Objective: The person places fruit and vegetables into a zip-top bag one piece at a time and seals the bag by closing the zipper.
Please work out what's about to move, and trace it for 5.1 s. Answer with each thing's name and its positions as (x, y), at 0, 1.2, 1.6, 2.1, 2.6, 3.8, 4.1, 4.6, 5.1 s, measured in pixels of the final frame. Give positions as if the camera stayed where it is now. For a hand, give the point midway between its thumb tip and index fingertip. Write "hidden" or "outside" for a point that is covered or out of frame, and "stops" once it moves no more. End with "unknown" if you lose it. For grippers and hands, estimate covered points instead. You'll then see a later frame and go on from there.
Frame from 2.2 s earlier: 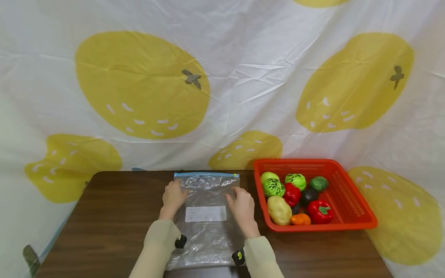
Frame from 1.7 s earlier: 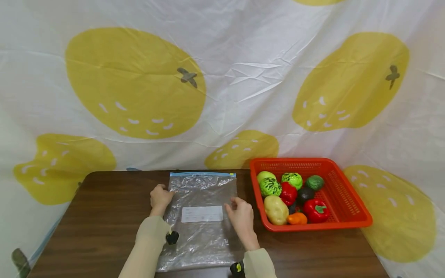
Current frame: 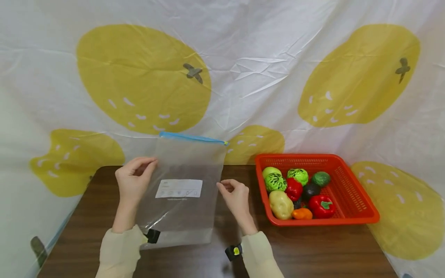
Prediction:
clear zip-top bag with blue zipper: (181, 191) (198, 182) (197, 194) (184, 204) (185, 204) (189, 201) stops
left hand: (158, 160) (175, 188) (189, 212) (208, 210) (200, 200) (201, 193) stops
right hand: (216, 180) (221, 161) (222, 177) (218, 197) (224, 208) (248, 202) (271, 190) (272, 193) (273, 195)

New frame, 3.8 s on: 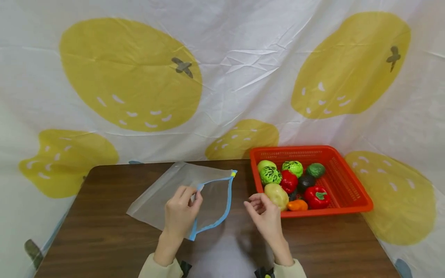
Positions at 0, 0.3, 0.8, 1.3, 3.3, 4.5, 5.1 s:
right hand: (243, 196) (266, 184) (267, 186) (268, 189) unknown

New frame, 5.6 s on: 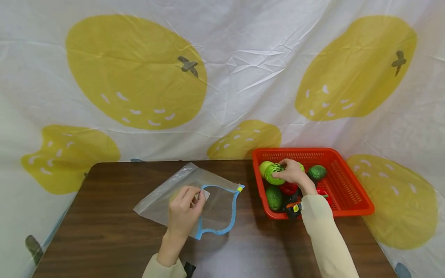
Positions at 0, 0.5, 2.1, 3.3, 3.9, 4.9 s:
light green toy cabbage: (275, 174) (249, 192) (172, 216) (166, 214) stops
right hand: (268, 167) (247, 186) (194, 209) (283, 154) (283, 165) (291, 161)

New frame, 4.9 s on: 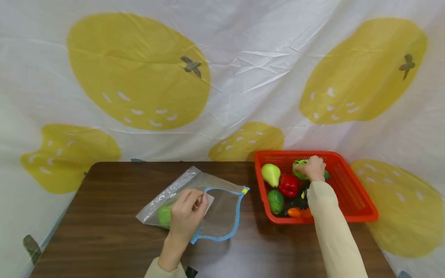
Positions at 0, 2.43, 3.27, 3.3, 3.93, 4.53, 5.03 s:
light green toy cabbage: (302, 169) (199, 184) (203, 185) stops
right hand: (294, 164) (201, 197) (300, 177) (302, 177) (314, 196) (313, 202) (316, 196)

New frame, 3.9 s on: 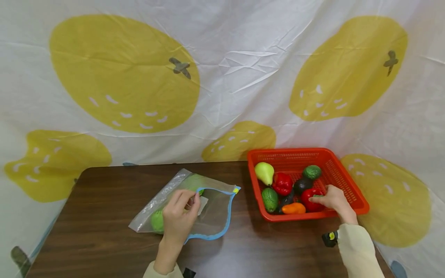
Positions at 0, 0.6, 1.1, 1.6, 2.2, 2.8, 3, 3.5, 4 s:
red bell pepper: (313, 200) (313, 199) (316, 196) (294, 189) (210, 215) (179, 211) (175, 210) (166, 209) (165, 219)
right hand: (307, 193) (306, 198) (309, 193) (288, 185) (208, 209) unknown

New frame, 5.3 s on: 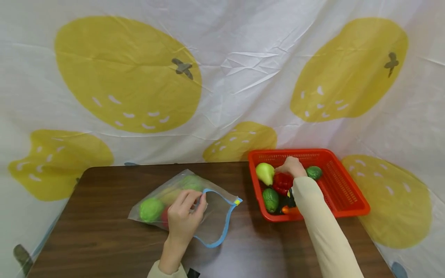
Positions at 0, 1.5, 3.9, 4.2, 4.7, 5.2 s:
red bell pepper: (282, 182) (282, 176) (196, 202) (196, 202) (196, 202) hidden
right hand: (272, 168) (277, 168) (194, 207) (233, 205) (285, 163) (298, 159)

